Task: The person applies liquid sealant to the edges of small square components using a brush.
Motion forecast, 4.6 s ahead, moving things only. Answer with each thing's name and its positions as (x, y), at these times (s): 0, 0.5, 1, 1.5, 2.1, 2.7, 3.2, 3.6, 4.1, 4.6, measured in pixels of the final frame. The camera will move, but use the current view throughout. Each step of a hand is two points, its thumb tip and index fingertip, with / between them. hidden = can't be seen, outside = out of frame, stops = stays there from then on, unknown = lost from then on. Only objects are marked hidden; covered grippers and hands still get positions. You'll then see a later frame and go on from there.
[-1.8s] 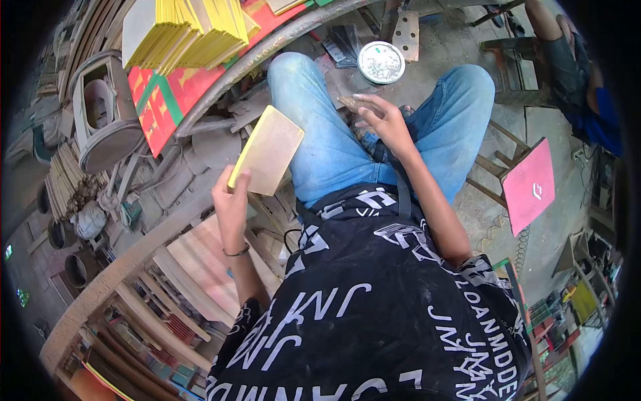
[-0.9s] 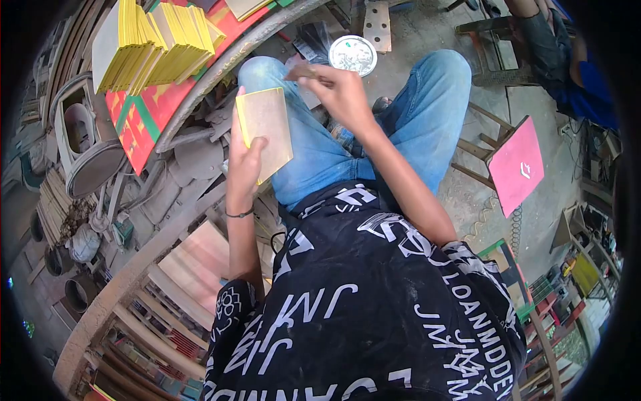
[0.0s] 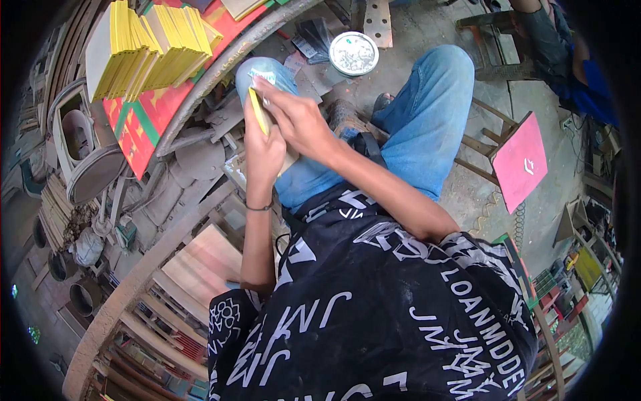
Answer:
yellow-edged square board: (270, 132) (271, 130) (270, 130) (265, 132) (259, 133) (256, 133) (257, 130) (258, 131) (253, 141) (256, 144)
small piece of sandpaper: (263, 80) (265, 90) (283, 64) (326, 82) (246, 94) (235, 91) (246, 89) hidden hidden hidden
left hand: (276, 120)/(256, 84) (273, 120)/(257, 83) (270, 129)/(254, 89) (262, 133)/(243, 90) (259, 128)/(238, 88) (253, 124)/(236, 89) (253, 126)/(232, 94) (256, 125)/(232, 91) (254, 133)/(224, 101) (259, 140)/(226, 105)
right hand: (270, 104)/(258, 83) (272, 105)/(262, 84) (292, 67)/(292, 72) (322, 68)/(308, 61) (261, 107)/(242, 89) (252, 103)/(235, 87) (260, 101)/(243, 87) (265, 103)/(246, 85) (257, 114)/(238, 97) (260, 115)/(241, 98)

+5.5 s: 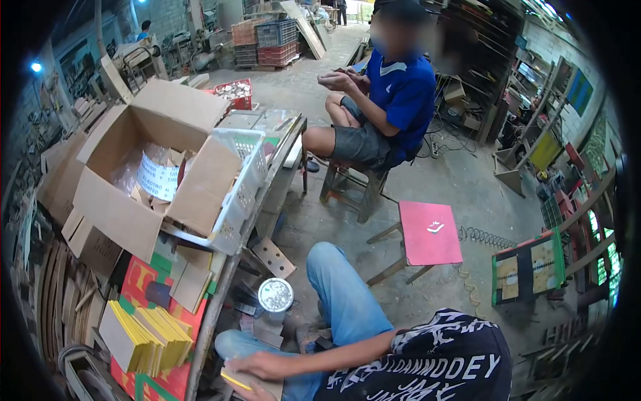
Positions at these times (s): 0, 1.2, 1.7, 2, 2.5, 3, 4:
yellow-edged square board: (252, 385) (254, 388) outside outside (245, 379) (247, 391) (249, 383)
small piece of sandpaper: hidden hidden hidden hidden (241, 347) (225, 371) (220, 368)
left hand: (247, 378)/(219, 369) (239, 390)/(228, 385) outside (248, 400)/outside (228, 376)/(227, 377) (237, 382)/(229, 371) (232, 374)/(222, 364)
right hand: (246, 367)/(231, 363) (258, 356)/(242, 350) (261, 366)/(245, 359) (265, 371)/(248, 365) (250, 351)/(234, 344) (249, 375)/(230, 373) (238, 373)/(223, 375)

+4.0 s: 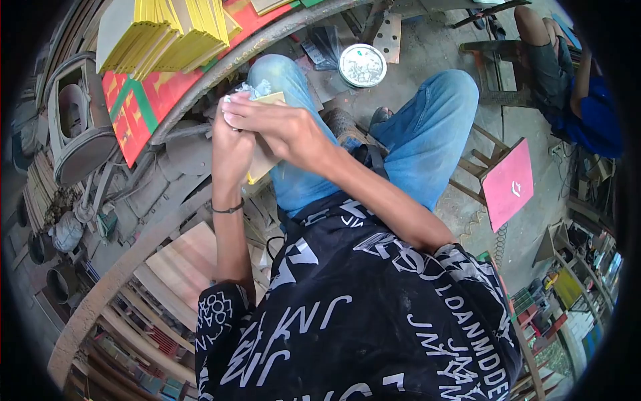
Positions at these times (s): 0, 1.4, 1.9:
small piece of sandpaper: (243, 97) (261, 90) (255, 92)
left hand: (250, 114)/(248, 93) (261, 104)/(263, 93) (259, 117)/(261, 97)
right hand: (261, 119)/(239, 109) (270, 110)/(248, 97) (281, 112)/(265, 98)

